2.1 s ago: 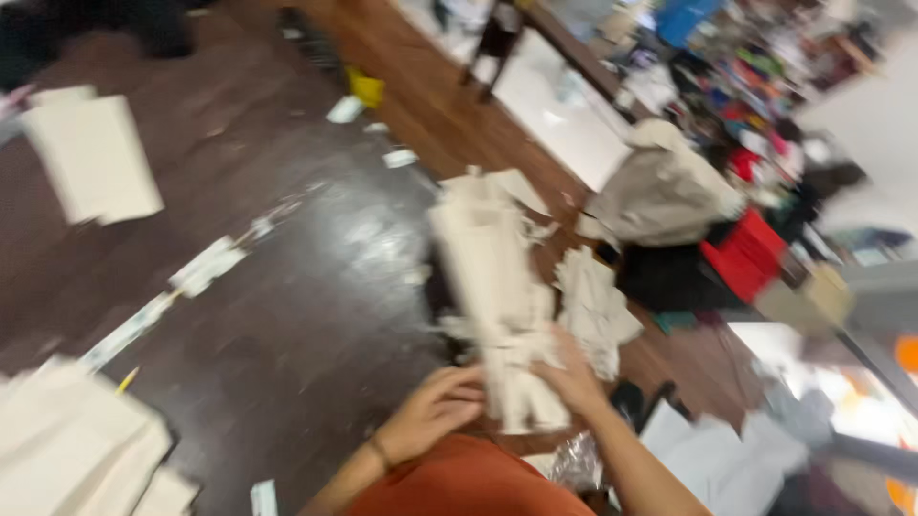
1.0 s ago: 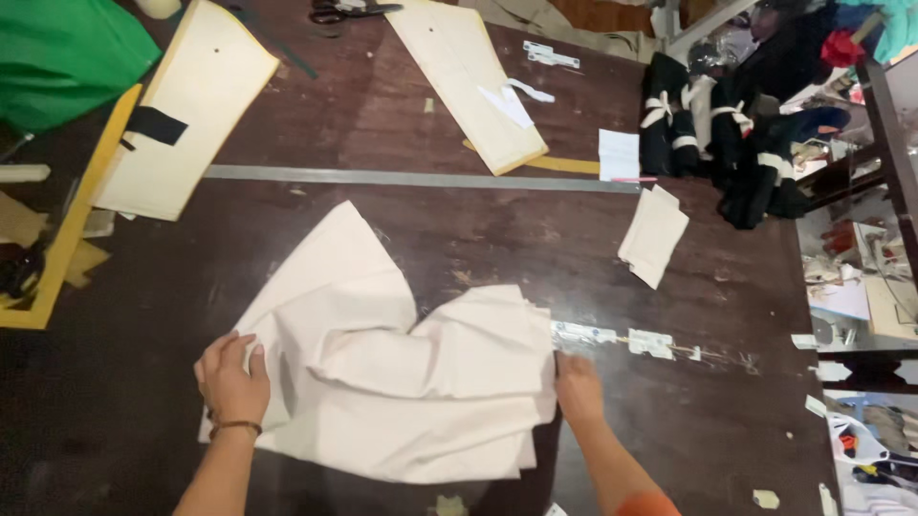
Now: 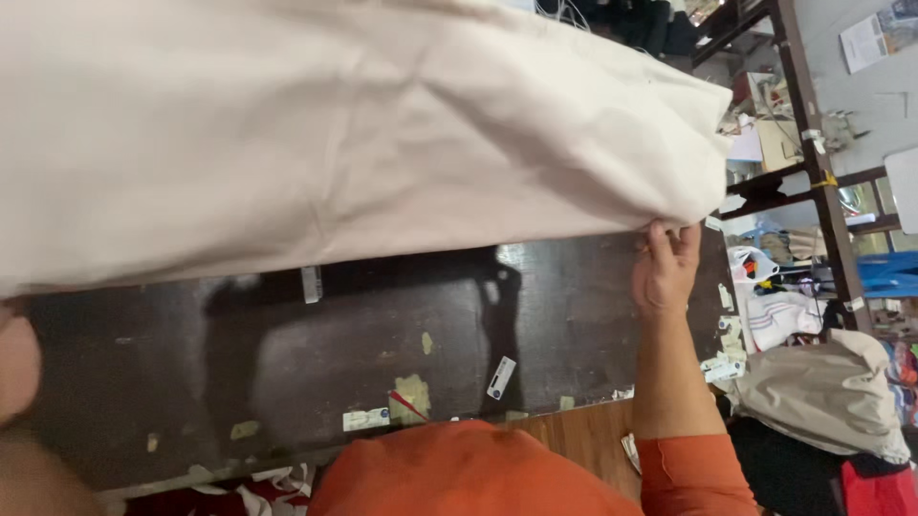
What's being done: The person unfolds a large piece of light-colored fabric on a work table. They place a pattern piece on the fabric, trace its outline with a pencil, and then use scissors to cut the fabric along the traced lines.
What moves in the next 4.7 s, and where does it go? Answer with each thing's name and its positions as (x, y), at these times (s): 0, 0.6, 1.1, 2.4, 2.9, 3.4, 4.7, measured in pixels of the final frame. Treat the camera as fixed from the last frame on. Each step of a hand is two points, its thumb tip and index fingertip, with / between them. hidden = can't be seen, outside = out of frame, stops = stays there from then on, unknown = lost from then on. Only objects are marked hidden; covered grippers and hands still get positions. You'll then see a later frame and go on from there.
large cream fabric sheet: (359, 143) (425, 271) (421, 261) hidden hidden (396, 111) (536, 329)
small stack of cut cream fabric pieces: (553, 85) (553, 85) (553, 85) (557, 85) (564, 66) outside hidden
left hand: (26, 345)/(54, 311) (221, 397)/(183, 404) (200, 395)/(189, 404) unknown
right hand: (655, 234)/(674, 217) (588, 318)/(602, 319) (598, 308)/(602, 318) (535, 98)/(578, 115) (569, 77)/(582, 69) outside (811, 278)/(819, 270)

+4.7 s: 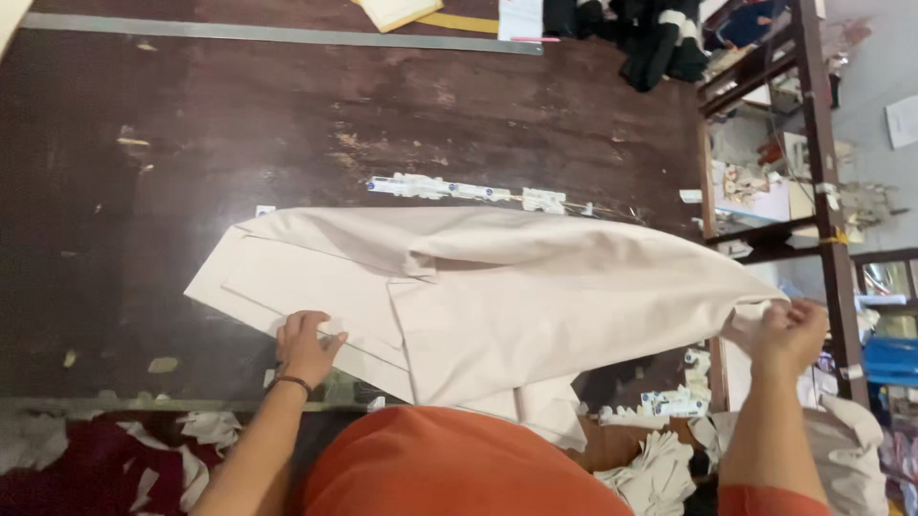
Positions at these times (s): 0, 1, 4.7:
large cream fabric sheet: (466, 308) (479, 286) (389, 271)
left hand: (344, 342)/(331, 329) (363, 290)/(349, 307) (180, 234)/(135, 205)
right hand: (782, 319)/(792, 312) (717, 371)/(711, 369) (589, 221)/(578, 197)

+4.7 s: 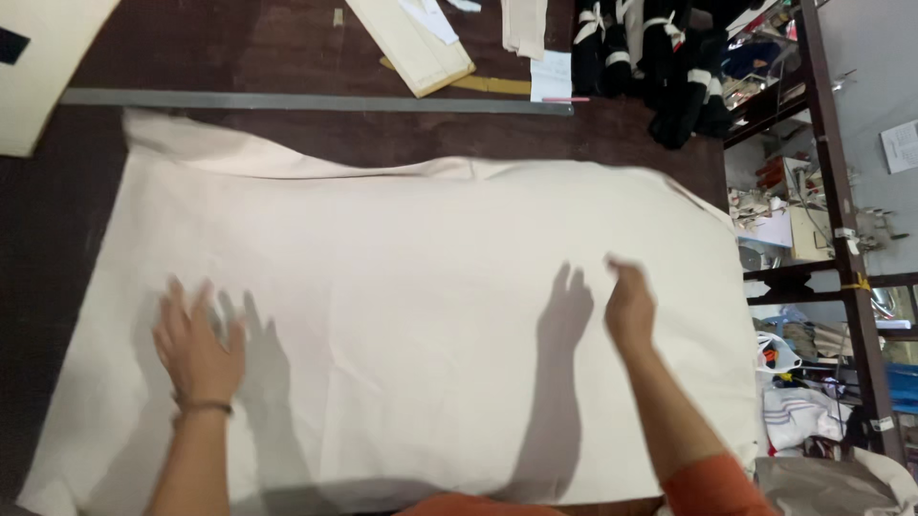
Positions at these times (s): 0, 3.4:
left hand: (226, 317)/(183, 291) (464, 301)/(429, 281)
right hand: (630, 292)/(618, 268) (675, 426)/(680, 404)

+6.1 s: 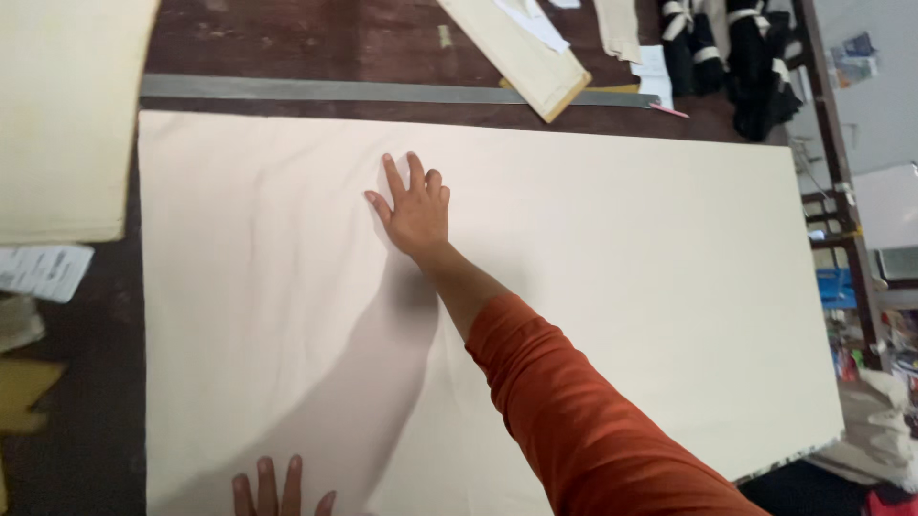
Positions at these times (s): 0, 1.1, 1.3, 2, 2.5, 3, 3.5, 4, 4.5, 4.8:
cardboard sleeve pattern marked M-S: (65, 115) (14, 30) (40, 42) outside (897, 357) outside (375, 483) (387, 436) (363, 401) (362, 408)
left hand: (335, 498)/(299, 467) (337, 428)/(292, 402) (340, 431)/(300, 405) unknown
right hand: (372, 201)/(389, 165) (110, 253)/(126, 242) (97, 243)/(109, 236) unknown

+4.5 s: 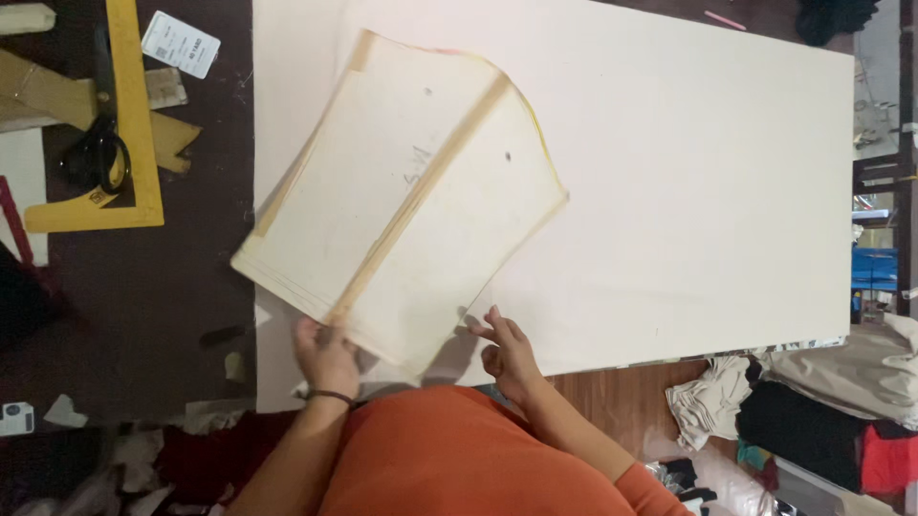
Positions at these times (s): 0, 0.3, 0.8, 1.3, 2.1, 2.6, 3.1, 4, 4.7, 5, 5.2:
cardboard sleeve pattern marked M-S: (413, 201) (411, 213) (410, 247) (407, 252) (420, 210) (401, 239) (402, 220) (405, 228) (406, 225) stops
left hand: (341, 327)/(322, 326) (419, 405)/(423, 409) (306, 358)/(306, 328) (303, 304)/(282, 292) (341, 60)/(304, 33) (312, 204)/(307, 185) (306, 375)/(293, 346) (291, 328)/(278, 294) (311, 323)/(280, 285) stops
right hand: (495, 312)/(484, 326) (546, 283)/(547, 265) (520, 299)/(538, 286) (625, 287)/(633, 278) (679, 77)/(696, 73) (594, 189)/(596, 185) (544, 309)/(568, 285) (543, 287)/(567, 282) stops

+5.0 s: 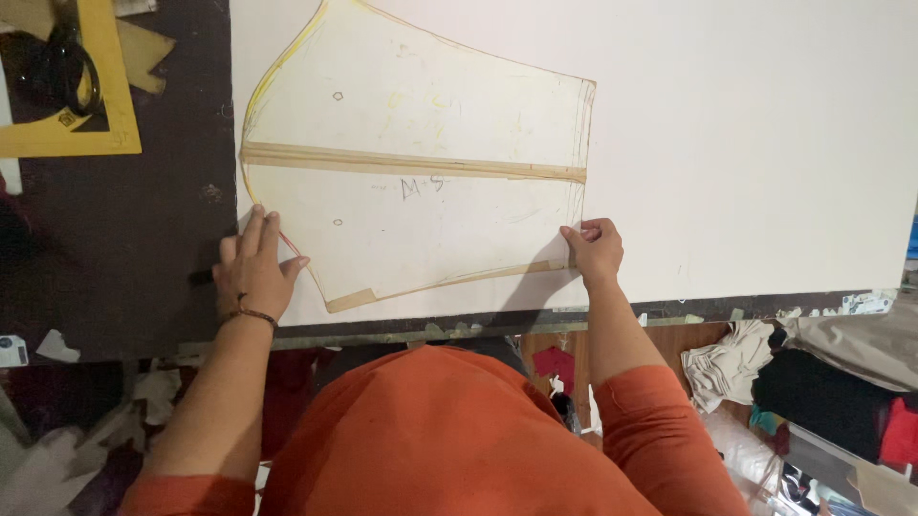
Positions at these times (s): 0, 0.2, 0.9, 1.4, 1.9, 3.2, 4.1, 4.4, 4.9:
left hand: (304, 266)/(274, 226) (305, 263)/(273, 221) (306, 263)/(278, 226) (253, 207)/(224, 200) (254, 203)/(239, 200) (296, 256)/(268, 214) (290, 252)/(267, 215) stops
right hand: (566, 239)/(584, 237) (567, 239)/(586, 237) (574, 238)/(584, 240) (566, 239)/(585, 242) (564, 237)/(587, 243) (566, 240)/(586, 243) (576, 265)/(576, 268) (579, 269)/(582, 268) (597, 279)/(585, 261)

